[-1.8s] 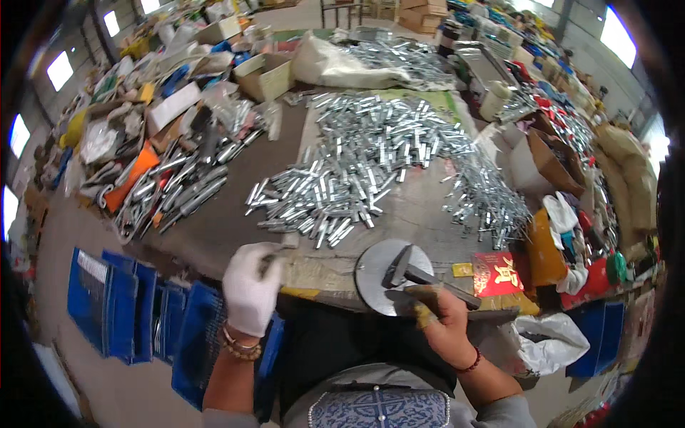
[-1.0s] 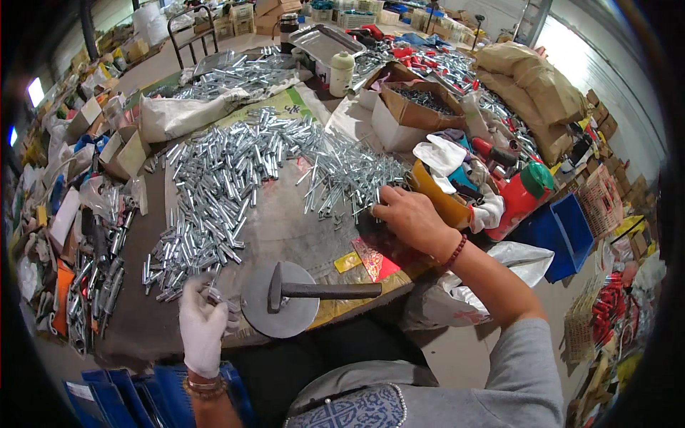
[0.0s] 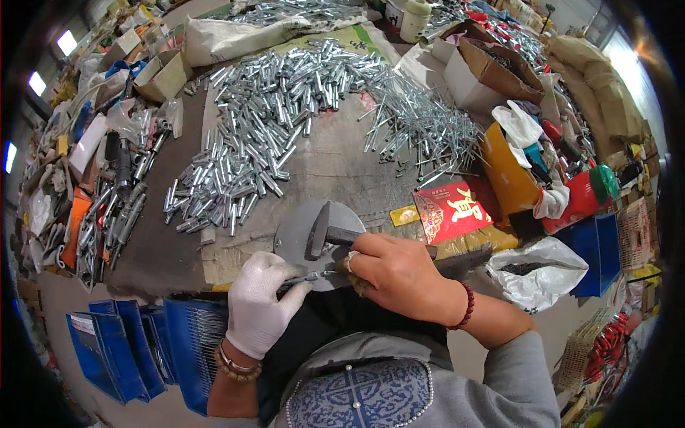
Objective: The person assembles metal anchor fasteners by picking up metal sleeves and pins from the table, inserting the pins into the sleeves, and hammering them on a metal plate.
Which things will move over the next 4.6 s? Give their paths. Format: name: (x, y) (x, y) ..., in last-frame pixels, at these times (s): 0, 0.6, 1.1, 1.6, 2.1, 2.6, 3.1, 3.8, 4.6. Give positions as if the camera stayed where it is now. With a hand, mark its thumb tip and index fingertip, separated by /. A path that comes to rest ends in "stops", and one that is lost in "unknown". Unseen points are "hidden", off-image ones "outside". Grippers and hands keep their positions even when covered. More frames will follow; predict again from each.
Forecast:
hammer with dark handle: (351, 238) (351, 238) (351, 238) (351, 238) (339, 238) (328, 239) (317, 240) (351, 236) (348, 237)
silver metal sleeve: (300, 279) (303, 280) (305, 278) (335, 261) hidden hidden hidden (313, 275) (307, 279)
thin metal pin: (332, 272) (326, 275) (346, 264) (360, 256) hidden hidden hidden (348, 275) (337, 272)
left hand: (302, 283)/(298, 275) (303, 284)/(300, 276) (306, 283)/(302, 276) (331, 267)/(327, 262) (319, 261)/(318, 253) (316, 266)/(316, 260) (307, 278)/(305, 273) (311, 282)/(306, 275) (304, 285)/(304, 275)
right hand: (362, 280)/(359, 269) (348, 274)/(349, 270) (417, 195)/(418, 187) (418, 171)/(411, 153) (340, 258)/(319, 225) (337, 257)/(317, 219) (331, 272)/(316, 248) (383, 257)/(361, 223) (377, 259)/(354, 242)

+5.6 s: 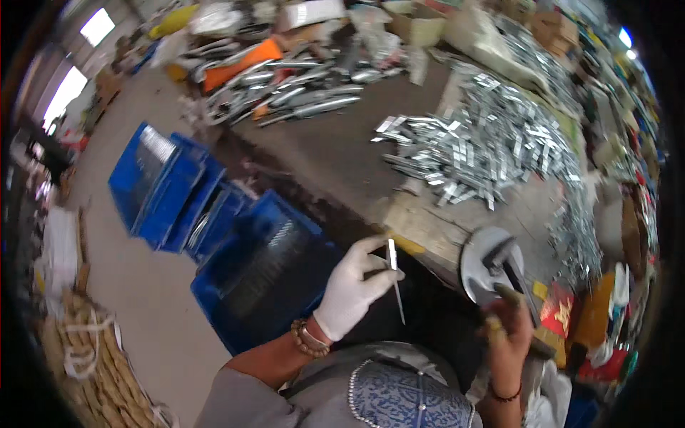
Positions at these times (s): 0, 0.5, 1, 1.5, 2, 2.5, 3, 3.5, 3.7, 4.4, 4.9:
silver metal sleeve: hidden hidden hidden hidden (418, 178) (454, 275) (464, 272) (459, 281) stops
left hand: (390, 274)/(381, 239) (262, 272)/(253, 266) (258, 256)/(248, 250) (404, 203)/(403, 182) (421, 194)/(424, 173) (452, 280)/(456, 274) (461, 275)/(465, 269) (451, 284)/(460, 277) (456, 281)/(463, 276) (451, 284)/(458, 278) (455, 284)/(463, 277)
right hand: (486, 318)/(498, 291) (514, 297)/(519, 277) (512, 301)/(517, 283) (487, 306)/(486, 286) (510, 307)/(518, 292) (544, 288)/(550, 278) (495, 307)/(505, 302) (490, 309)/(496, 304) (489, 304)/(495, 299) (544, 268)/(555, 265) (542, 267)/(554, 260)

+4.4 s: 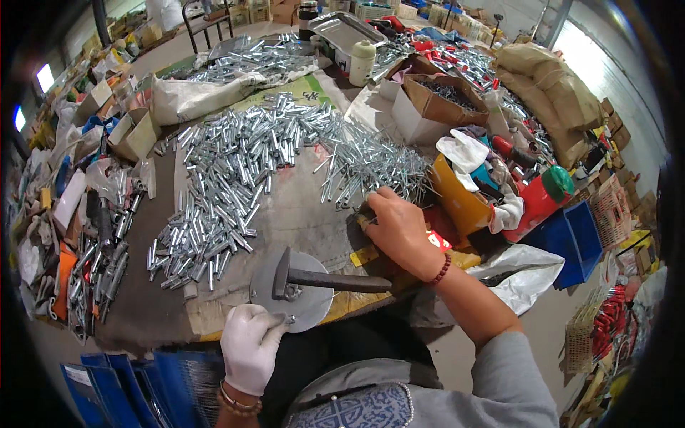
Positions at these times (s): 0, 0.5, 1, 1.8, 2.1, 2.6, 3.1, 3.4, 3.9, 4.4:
silver metal sleeve: (285, 320) (288, 318) (291, 318) (283, 313) (275, 309) (291, 316) (289, 318) (283, 310) hidden hidden
thin metal pin: (310, 309) (318, 303) (303, 314) hidden hidden (306, 311) (298, 319) hidden hidden hidden
right hand: (367, 224)/(374, 212) (364, 225)/(367, 211) (322, 315)/(308, 302) (311, 322)/(303, 310) (308, 324)/(299, 311) (316, 314)/(307, 303) (313, 317)/(302, 307) (306, 324)/(299, 314) (309, 327)/(297, 313) (311, 315)/(299, 307)

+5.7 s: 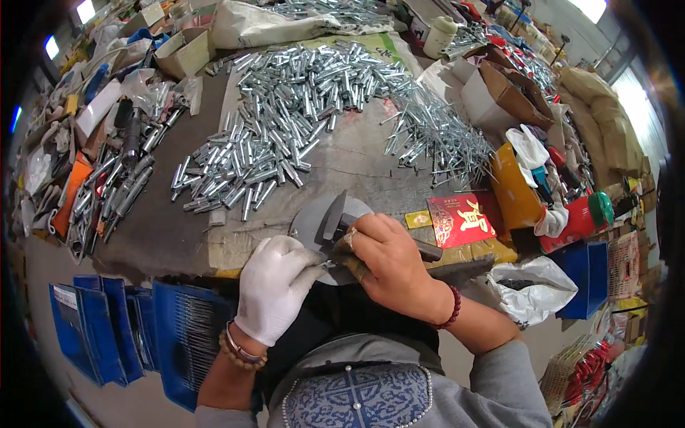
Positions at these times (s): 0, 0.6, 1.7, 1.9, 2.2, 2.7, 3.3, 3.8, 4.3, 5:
hammer with dark handle: (351, 221) (351, 221) (363, 228) (369, 227) (372, 262) (379, 246) (368, 223) stops
silver metal sleeve: (323, 264) hidden (323, 265) (323, 264) (317, 268) (325, 264) (323, 266) (326, 267) (298, 250) (300, 264)
thin metal pin: (337, 264) hidden (357, 261) (359, 260) (358, 260) (356, 261) (352, 262) (353, 265) (328, 263) (314, 272)
left hand: (315, 270)/(315, 261) (307, 272)/(307, 263) (316, 273)/(313, 266) (314, 273)/(311, 265) (314, 275)/(312, 266) (311, 273)/(311, 264) (313, 274)/(314, 262) (320, 273)/(322, 264) (293, 253)/(298, 255) (289, 263)/(297, 266)
right hand: (356, 262)/(351, 248) (340, 271)/(334, 261) (387, 246)/(379, 223) (396, 256)/(380, 225) (399, 281)/(371, 261) (413, 270)/(390, 239) (394, 266)/(391, 260) (385, 272)/(388, 261) (349, 277)/(341, 260) (342, 288)/(340, 277)

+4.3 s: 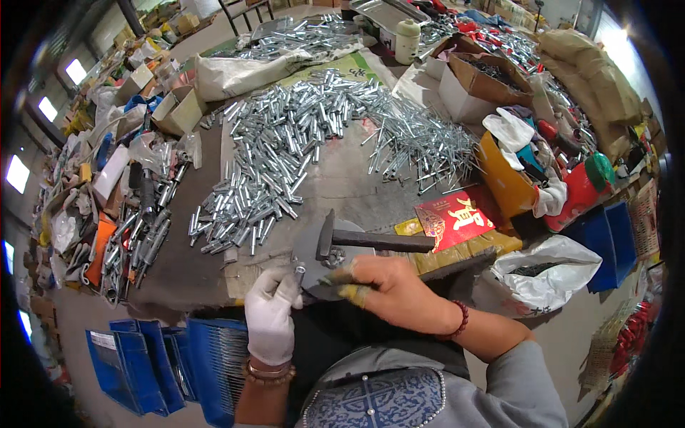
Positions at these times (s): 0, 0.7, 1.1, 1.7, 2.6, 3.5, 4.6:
hammer with dark handle: (366, 239) (366, 239) (366, 239) (366, 239) (366, 239) (354, 279) (346, 257)
silver metal sleeve: (299, 274) (301, 285) (308, 298) (318, 301) (316, 285) (308, 287) (318, 291)
thin metal pin: (325, 281) (313, 291) (319, 303) (341, 287) (337, 277) hidden (341, 281)
left hand: (293, 277)/(300, 277) (290, 285)/(300, 287) (305, 301)/(305, 298) (316, 310)/(311, 296) (314, 291)/(311, 282) (319, 296)/(310, 287) (317, 298)/(311, 293)
right hand: (344, 291)/(336, 277) (339, 302)/(335, 292) (349, 314)/(340, 303) (363, 277)/(357, 259) (367, 273)/(361, 261) (383, 291)/(359, 280) (374, 276)/(352, 257)

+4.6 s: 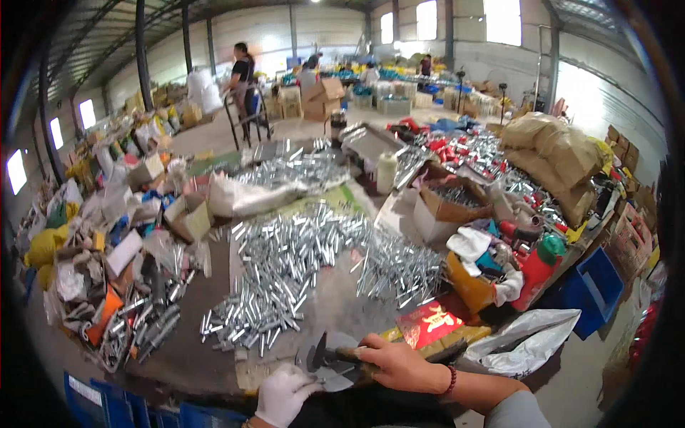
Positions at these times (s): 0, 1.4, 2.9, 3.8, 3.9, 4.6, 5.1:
thin metal pin: (338, 373) (328, 405) hidden hidden hidden hidden hidden
silver metal sleeve: hidden hidden hidden (225, 330) (235, 335) (259, 365) (259, 365)
silver metal sleeve: hidden hidden hidden hidden hidden (209, 313) (214, 329)
left hand: (317, 387)/(312, 383) (318, 394)/(293, 373) outside (235, 334)/(225, 324) (244, 338)/(232, 328) (216, 317)/(206, 315) (216, 333)/(209, 330)
right hand: (367, 367)/(348, 353) (346, 417)/(340, 409) (363, 364)/(353, 355) (357, 378)/(343, 369) (354, 378)/(340, 368) (348, 385)/(337, 369) (347, 378)/(338, 364)

